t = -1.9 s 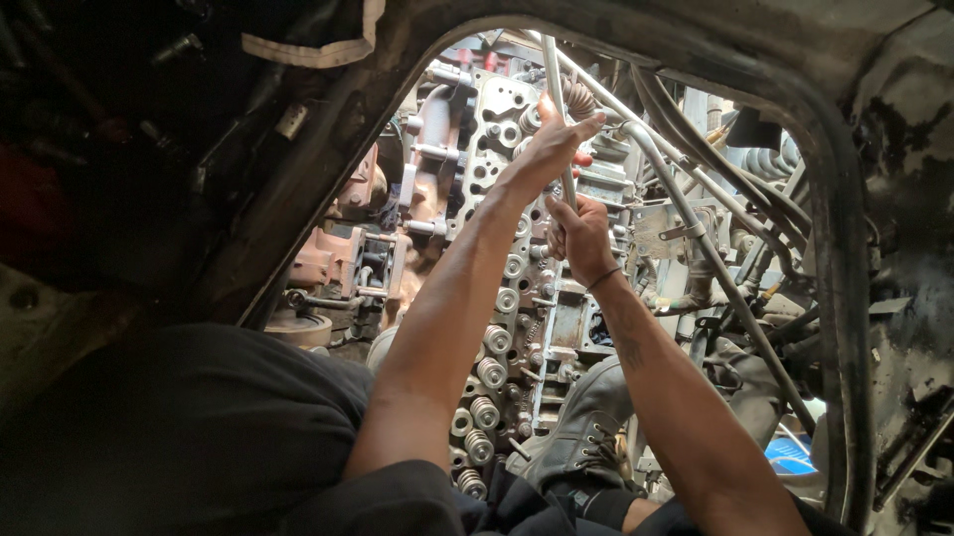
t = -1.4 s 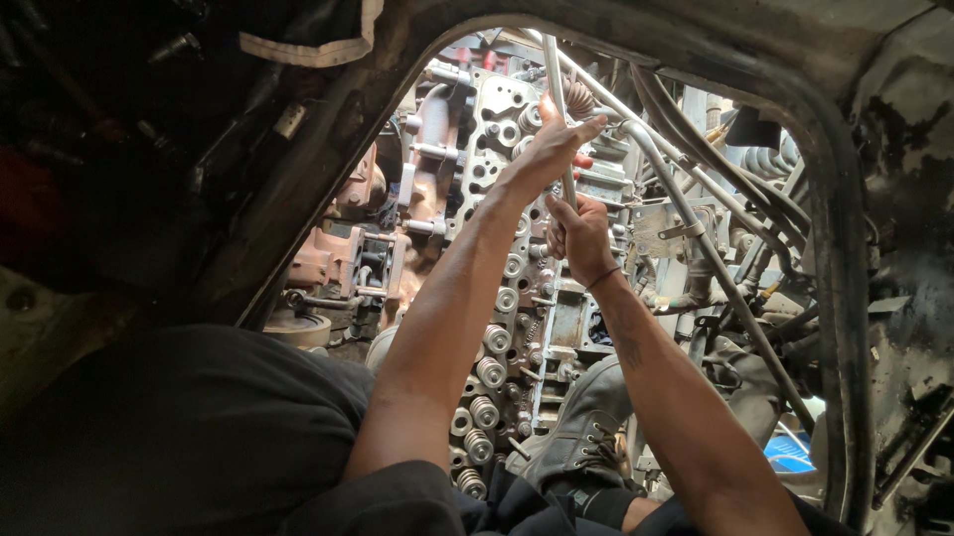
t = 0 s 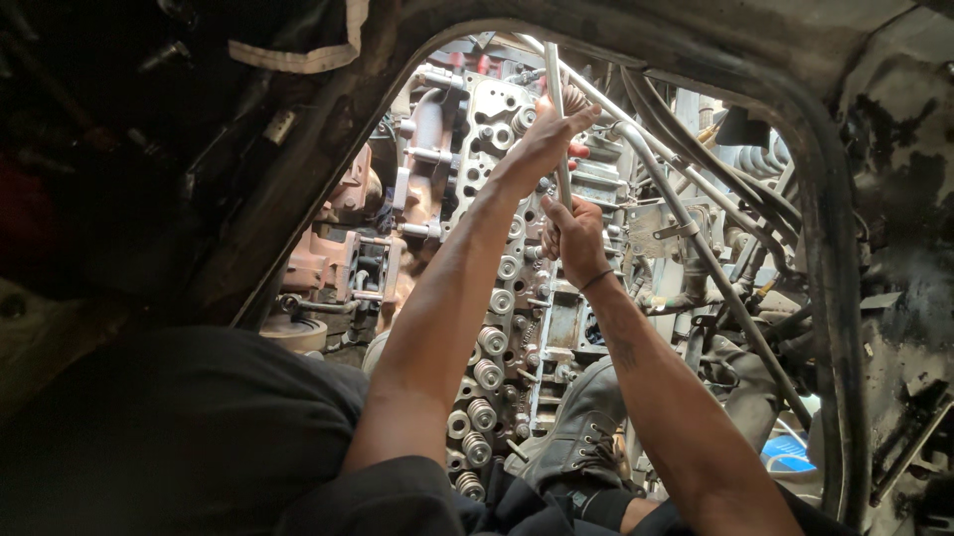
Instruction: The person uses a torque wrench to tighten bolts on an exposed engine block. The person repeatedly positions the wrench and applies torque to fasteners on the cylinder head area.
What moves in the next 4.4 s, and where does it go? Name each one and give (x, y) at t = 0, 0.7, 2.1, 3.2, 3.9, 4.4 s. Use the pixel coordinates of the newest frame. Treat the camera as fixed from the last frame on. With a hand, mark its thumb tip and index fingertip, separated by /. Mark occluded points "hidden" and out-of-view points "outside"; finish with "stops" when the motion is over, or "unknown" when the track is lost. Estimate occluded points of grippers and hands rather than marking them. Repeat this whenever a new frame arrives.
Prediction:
long silver torque wrench: (559, 131) (542, 130) (475, 113) (532, 113) (551, 122) (564, 127)
left hand: (601, 105)/(568, 102) (577, 79)/(555, 86) (469, 31)/(481, 49) (595, 88)/(525, 31) (608, 121)/(570, 68) (615, 131)/(586, 110)
right hand: (546, 198)/(556, 222) (541, 199)/(550, 217) (474, 151)/(478, 166) (501, 141)/(493, 161) (507, 150)/(501, 170) (494, 173)/(503, 173)

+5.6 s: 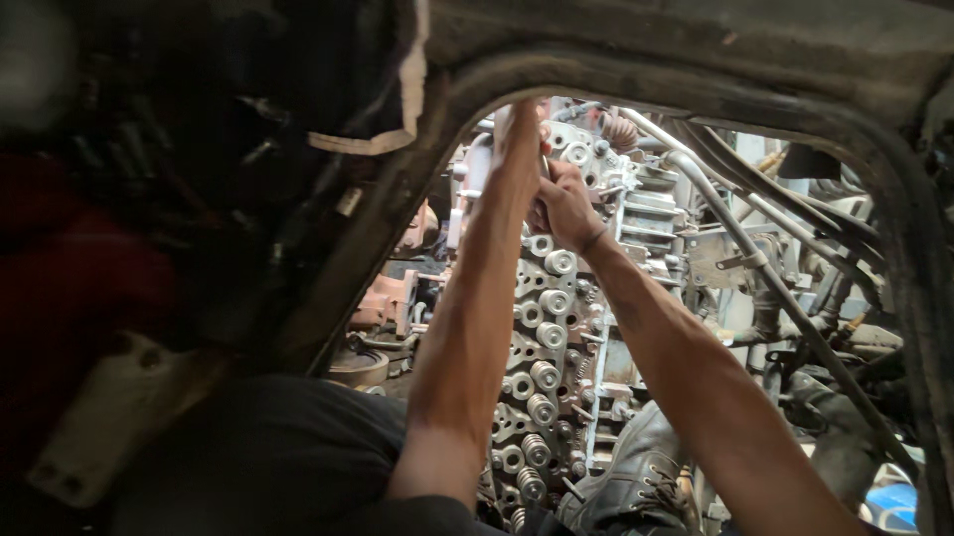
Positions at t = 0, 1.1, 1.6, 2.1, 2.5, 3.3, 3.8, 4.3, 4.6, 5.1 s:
long silver torque wrench: (540, 152) (531, 144) (576, 148) (592, 155) (592, 155) (596, 155) stops
left hand: (539, 84)/(540, 109) (573, 100)/(515, 109) (614, 116)/(588, 121) (625, 126)/(617, 142) (626, 130)/(613, 150) (627, 135)/(620, 152) (634, 143)/(629, 148) (632, 140)/(630, 157) (634, 142)/(630, 155) (634, 144)/(628, 147)
right hand: (527, 174)/(535, 192) (522, 153)/(529, 185) (561, 149)/(551, 177) (574, 166)/(568, 181) (575, 159)/(565, 179) (577, 158)/(568, 181) (587, 160)/(574, 184) (582, 166)/(571, 186) stops

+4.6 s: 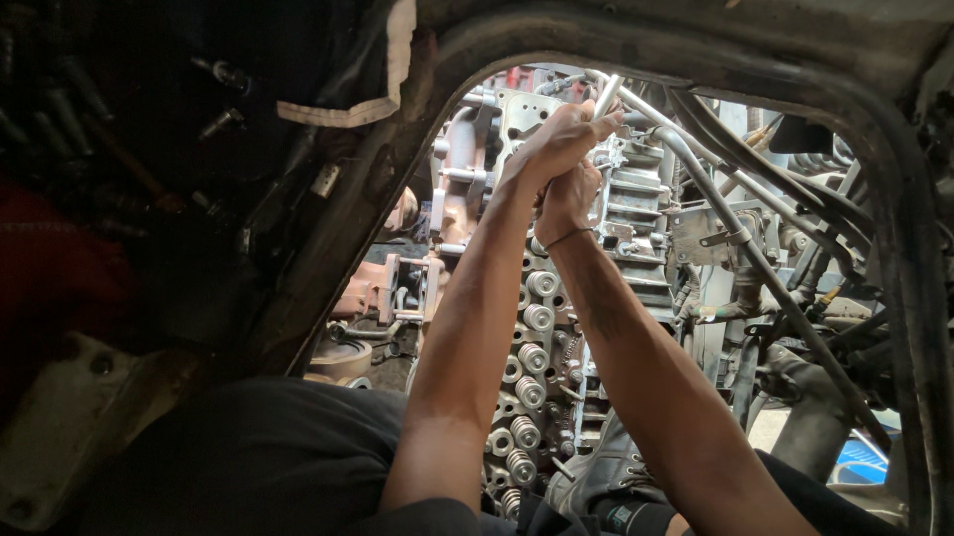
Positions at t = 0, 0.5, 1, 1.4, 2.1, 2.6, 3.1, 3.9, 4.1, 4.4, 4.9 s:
long silver torque wrench: (586, 134) (586, 135) (586, 134) (587, 134) (590, 136) (609, 147) (597, 176) (603, 166) (595, 159) (571, 157) (517, 158)
left hand: (619, 116)/(614, 130) (619, 118)/(612, 122) (622, 120)/(618, 123) (615, 117)/(620, 126) (607, 119)/(629, 109) (626, 136)/(630, 121) (651, 151)/(640, 163) (632, 158)/(615, 177) (605, 158)/(591, 184) (563, 177)/(542, 192) (523, 166)/(509, 188)
right hand: (565, 138)/(555, 160) (567, 142)/(555, 163) (568, 140)/(556, 163) (571, 134)/(553, 157) (573, 139)/(558, 151) (617, 238)/(637, 244) (853, 354)/(872, 301) (646, 172)/(624, 195) (651, 128)/(624, 138) (603, 110)/(596, 120) (524, 115)/(532, 123)

